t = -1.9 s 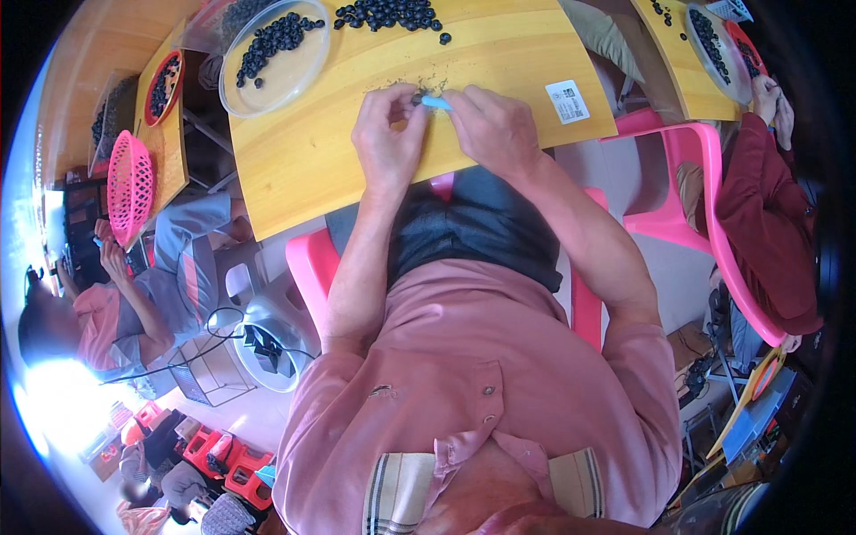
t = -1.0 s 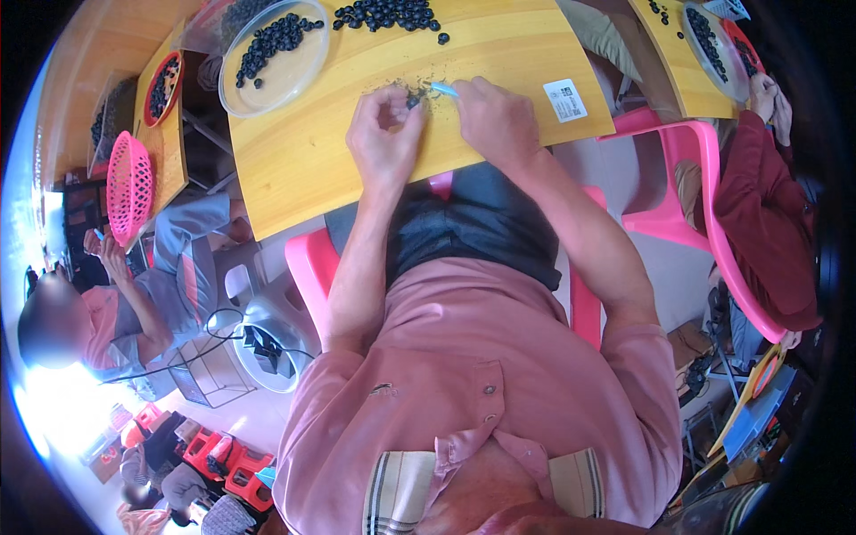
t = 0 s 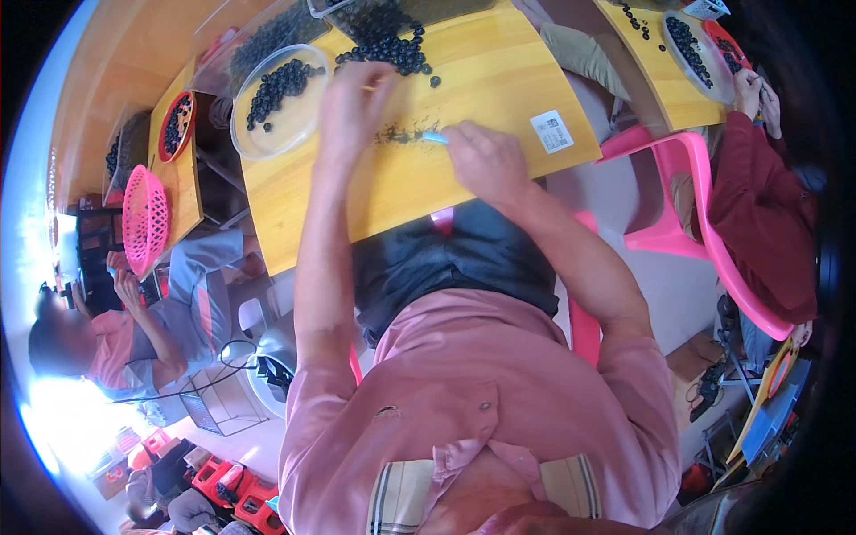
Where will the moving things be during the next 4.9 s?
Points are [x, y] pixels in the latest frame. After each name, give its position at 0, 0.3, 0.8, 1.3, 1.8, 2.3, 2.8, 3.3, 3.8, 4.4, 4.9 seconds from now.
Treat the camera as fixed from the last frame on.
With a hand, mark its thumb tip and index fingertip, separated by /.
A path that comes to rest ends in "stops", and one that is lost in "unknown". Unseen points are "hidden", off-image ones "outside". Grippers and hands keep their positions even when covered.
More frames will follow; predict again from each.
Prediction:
small black bead: [435, 82] [431, 80] [397, 110] [414, 142] [410, 141] [410, 142] [410, 142] [407, 140] hidden hidden hidden
left hand: [390, 83]/[386, 70] [435, 83]/[434, 73] [402, 116]/[396, 103] [419, 147]/[409, 138] [414, 147]/[400, 132] [414, 147]/[401, 133] [415, 146]/[398, 134] [415, 146]/[403, 133] [317, 126]/[308, 118] [401, 60]/[353, 46] [408, 75]/[367, 57]

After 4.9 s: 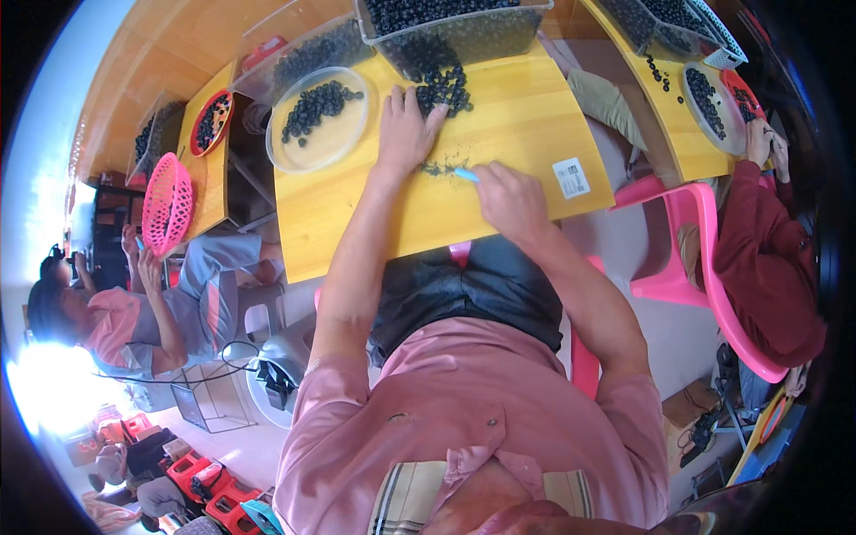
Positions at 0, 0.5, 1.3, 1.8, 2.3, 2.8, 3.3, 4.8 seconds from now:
light blue craft knife: [465, 175] [466, 174] [468, 176] [468, 172] [463, 176] [460, 180] [465, 168] [560, 75]
small black bead: hidden hidden [421, 142] [442, 174] [438, 173] [440, 175] [439, 173] hidden
left hand: [443, 109]/[407, 87] [405, 135]/[399, 123] [429, 148]/[420, 138] [444, 179]/[438, 171] [442, 178]/[430, 163] [443, 181]/[433, 168] [441, 179]/[435, 166] [610, 272]/[627, 238]
right hand: [481, 180]/[481, 177] [481, 179]/[481, 177] [480, 181]/[479, 175] [478, 177]/[481, 175] [473, 184]/[474, 175] [472, 186]/[473, 179] [478, 176]/[480, 174] [568, 91]/[569, 89]

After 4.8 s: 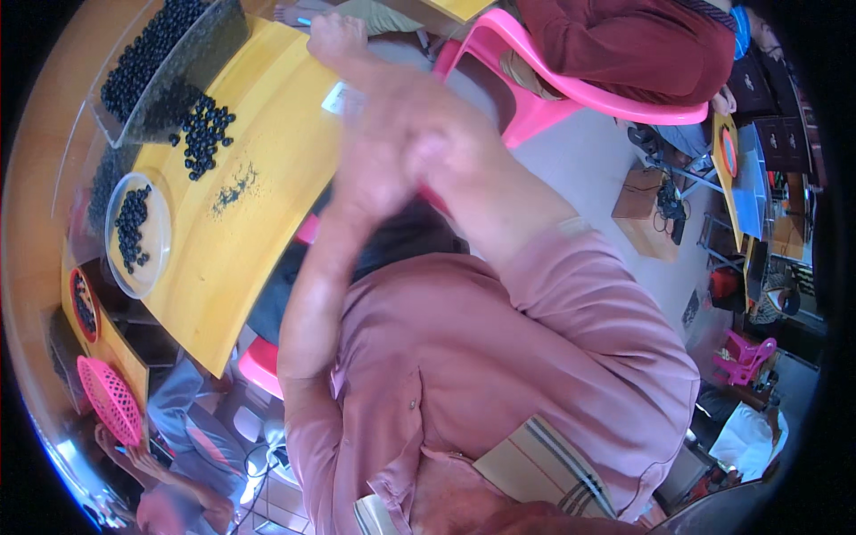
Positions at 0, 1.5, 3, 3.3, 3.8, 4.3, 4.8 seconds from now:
light blue craft knife: [305, 21] [325, 8] [265, 99] [259, 143] [256, 167] [254, 180] [254, 178]
left hand: [440, 146]/[433, 105] [515, 263]/[549, 205] [227, 182]/[221, 178] [248, 187]/[239, 186] [247, 188]/[229, 188] stops
right hand: [320, 29]/[321, 27] [339, 13]/[341, 11] [267, 101]/[269, 95] [263, 144]/[257, 136] [268, 165]/[262, 158] [268, 172]/[263, 167] [268, 171]/[261, 166]

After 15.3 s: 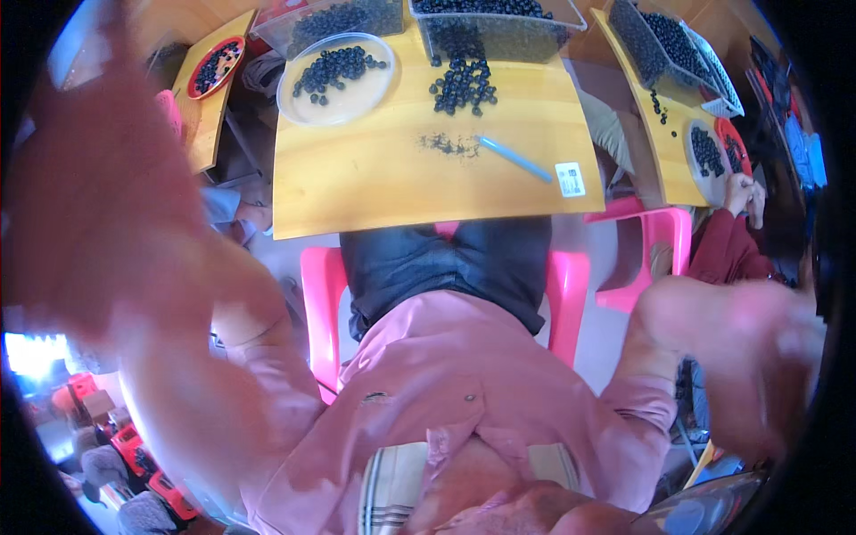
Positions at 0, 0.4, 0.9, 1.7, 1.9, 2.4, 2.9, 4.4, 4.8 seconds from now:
light blue craft knife: [515, 158] [493, 147] [494, 154] [495, 154] [494, 154] [493, 154] [492, 155] [492, 143] [476, 156]
left hand: [233, 33]/outside [431, 66]/[425, 57] [431, 65]/[418, 64] [436, 65]/[422, 66] [433, 64]/[421, 65] [429, 63]/[423, 61] [414, 64]/[414, 62] [451, 146]/[448, 138] [455, 151]/[447, 133]
right hand: [757, 399]/[792, 359] [508, 143]/[511, 138] [500, 160]/[505, 154] [500, 161]/[502, 151] [500, 162]/[501, 151] [499, 160]/[501, 151] [498, 160]/[500, 152] [493, 150]/[495, 138] [483, 164]/[487, 156]

